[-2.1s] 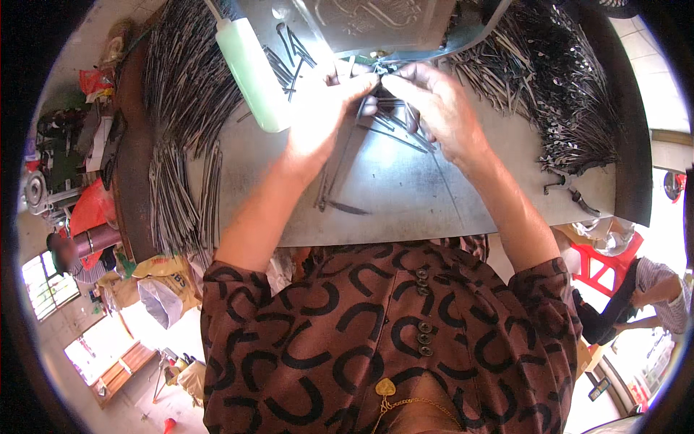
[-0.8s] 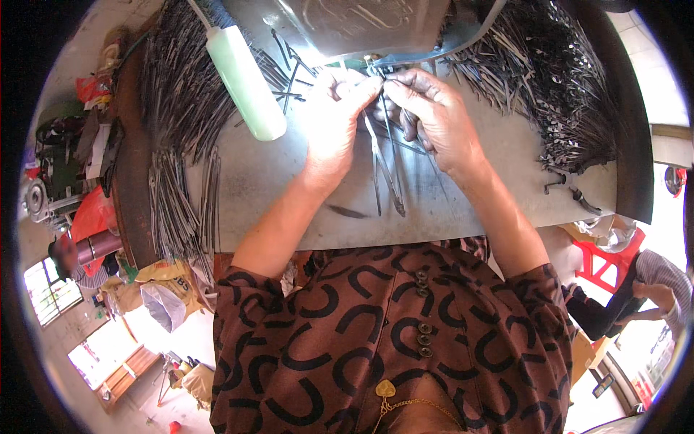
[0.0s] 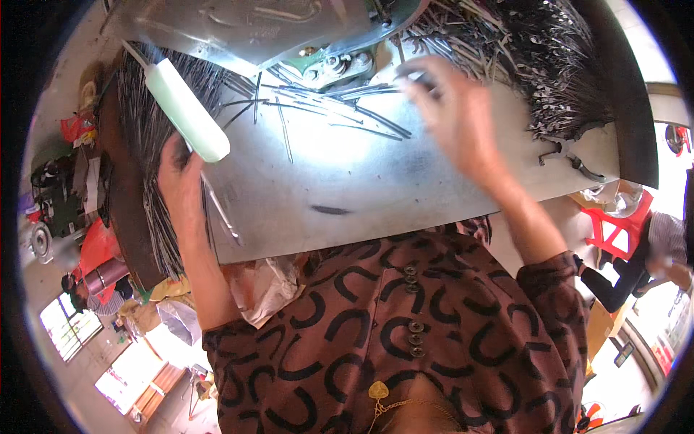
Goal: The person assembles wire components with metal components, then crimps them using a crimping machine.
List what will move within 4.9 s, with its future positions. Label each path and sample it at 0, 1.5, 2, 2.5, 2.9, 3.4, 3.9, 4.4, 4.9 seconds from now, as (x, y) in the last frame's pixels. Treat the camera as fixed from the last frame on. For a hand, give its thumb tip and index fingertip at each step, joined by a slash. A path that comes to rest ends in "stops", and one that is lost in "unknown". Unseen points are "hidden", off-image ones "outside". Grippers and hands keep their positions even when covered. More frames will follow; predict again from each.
short dark metal strip: hidden (334, 133) (303, 135) (313, 82) (316, 76) (321, 79) stops
short grey metal strip: hidden hidden (381, 91) (360, 87) (351, 79) stops
left hand: (206, 138)/(195, 125) (323, 134)/(338, 117) (308, 126)/(304, 96) (317, 72)/(317, 61) (319, 72)/(322, 56) (321, 74)/(328, 63) (320, 76)/(325, 62) (321, 75)/(322, 61) (327, 78)/(330, 62)
right hand: (403, 86)/(404, 74) (438, 86)/(424, 80) (393, 108)/(390, 84) (364, 95)/(363, 91) (356, 80)/(354, 80) (355, 82)/(352, 81) (357, 83)/(350, 81) (358, 82)/(351, 79) (352, 87)/(345, 84)

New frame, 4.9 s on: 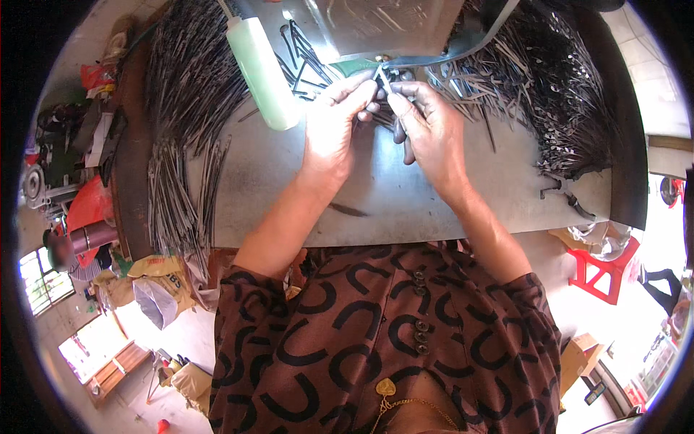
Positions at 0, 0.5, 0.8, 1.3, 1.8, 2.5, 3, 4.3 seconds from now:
short dark metal strip: (367, 87) (371, 79) (382, 77) (410, 126) (414, 181) (415, 125) (413, 86) (409, 84)
short grey metal strip: (390, 92) (386, 89) (402, 93) (418, 120) (411, 178) (400, 115) (399, 112) (395, 111)
left hand: (373, 86)/(376, 73) (369, 85)/(369, 74) (372, 82)/(368, 78) (342, 117)/(338, 99) (197, 96)/(191, 91) (367, 86)/(362, 73) (371, 87)/(366, 69) (371, 89)/(370, 69)
right hand: (394, 99)/(387, 95) (390, 97)/(388, 98) (408, 93)/(401, 94) (437, 120)/(428, 115) (416, 181)/(400, 146) (403, 94)/(401, 104) (400, 92)/(396, 98) (400, 85)/(391, 89)

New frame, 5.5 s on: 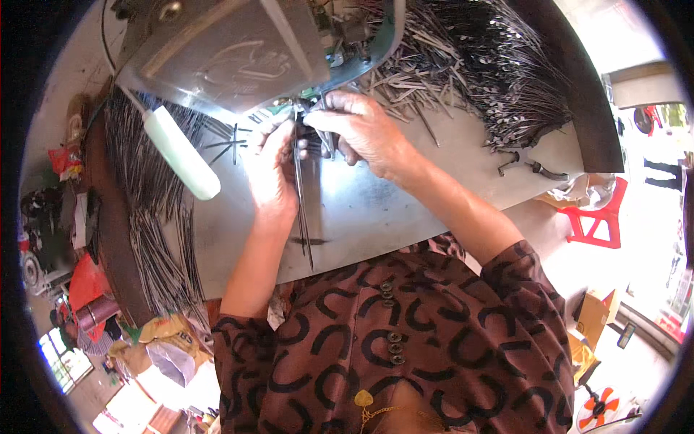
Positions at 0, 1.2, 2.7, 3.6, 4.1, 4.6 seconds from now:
short grey metal strip: (323, 137) (324, 136) (324, 134) (307, 120) (304, 137) (303, 136)
long dark metal rib: (301, 190) (333, 172) (339, 171) (314, 178) (301, 198) (297, 217)
left hand: (288, 127)/(282, 116) (298, 115)/(295, 102) (298, 115)/(300, 105) (279, 133)/(272, 119) (294, 176)/(279, 141) (300, 186)/(290, 158)
right hand: (311, 115)/(313, 126) (324, 127)/(330, 137) (328, 127)/(329, 137) (308, 131)/(317, 130) (310, 156)/(312, 137) (305, 157)/(315, 130)

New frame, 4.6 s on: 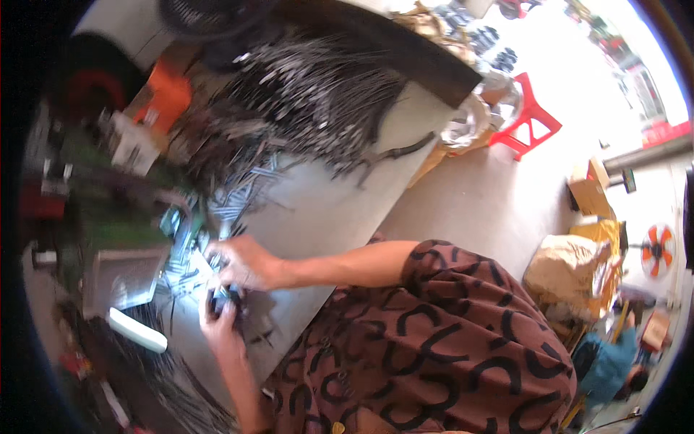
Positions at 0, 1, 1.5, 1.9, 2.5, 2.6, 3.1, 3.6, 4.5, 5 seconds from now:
short dark metal strip: hidden (179, 263) (183, 260) (186, 260) (182, 257) (183, 258) (184, 244) (178, 272) (184, 294) (192, 293)
short grey metal strip: (206, 268) (203, 226) (202, 232) (204, 237) (199, 234) (198, 236) (202, 222) (198, 241) (192, 300) (200, 298)
long dark metal rib: (244, 323) hidden hidden (199, 304) (198, 304) (199, 305) (198, 296) (200, 301) (203, 311) (217, 306)
left hand: (230, 302)/(214, 284) (177, 274)/(171, 273) (177, 275)/(177, 273) (179, 276)/(178, 273) (172, 271)/(174, 268) (174, 273)/(177, 270) (176, 265)/(175, 261) (175, 272)/(167, 266) (161, 274)/(169, 270) (168, 276)/(175, 272)
right hand: (216, 282)/(212, 257) (216, 212)/(211, 212) (214, 219)/(212, 217) (214, 227)/(214, 224) (211, 222)/(209, 224) (209, 224)/(208, 226) (212, 215)/(211, 219) (204, 216)/(204, 214) (320, 107)/(317, 94) (333, 109)/(314, 86)

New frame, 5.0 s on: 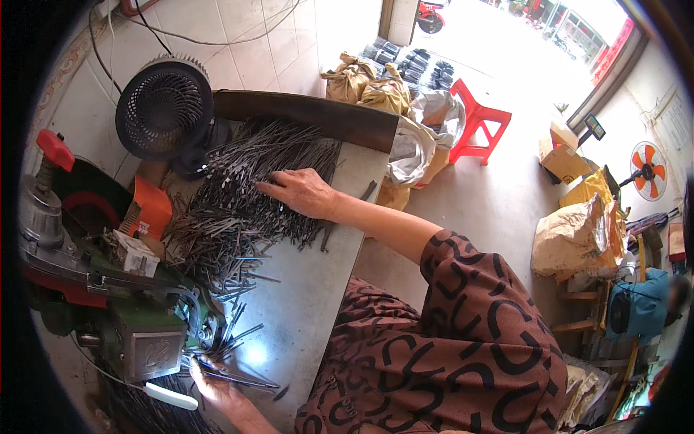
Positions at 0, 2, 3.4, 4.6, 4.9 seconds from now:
short dark metal strip: (215, 372) (222, 356) (230, 354) hidden hidden
long dark metal rib: (239, 380) (241, 376) (252, 361) hidden hidden
thin wire with metal tip: hidden (259, 343) (246, 354) hidden hidden
short grey metal strip: (264, 278) (264, 278) (264, 278) (280, 299) (274, 300)
left hand: (191, 361)/(196, 357) (205, 341)/(202, 337) (208, 339)/(207, 340) (220, 382)/(212, 385) (218, 385)/(212, 386)
right hand: (280, 196)/(259, 182) (206, 331)/(211, 334) (209, 333)/(214, 335) (278, 290)/(276, 287) (278, 286)/(268, 289)

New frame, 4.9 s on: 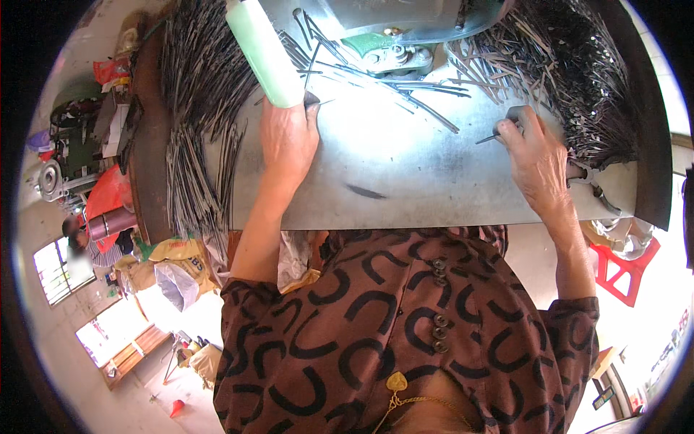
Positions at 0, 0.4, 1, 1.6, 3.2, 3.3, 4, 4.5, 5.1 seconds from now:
short dark metal strip: (316, 103) (370, 63) (380, 62) (390, 57) (430, 155) (431, 155) (443, 70) (432, 62) (430, 62)
short grey metal strip: (494, 137) (432, 85) (405, 66) (407, 65) (420, 159) (421, 160) (429, 96) (417, 90) (414, 91)
left hand: (314, 103)/(305, 95) (367, 72)/(370, 58) (383, 63)/(389, 50) (386, 63)/(395, 54) (201, 68)/(197, 64) (201, 67)/(197, 63) (392, 85)/(394, 77) (387, 72)/(388, 56) (390, 73)/(390, 51)
right hand: (516, 138)/(508, 126) (447, 100)/(447, 89) (411, 71)/(412, 71) (412, 72)/(413, 73) (427, 162)/(430, 156) (428, 162)/(431, 155) (432, 74)/(428, 88) (417, 62)/(410, 71) (414, 63)/(407, 73)

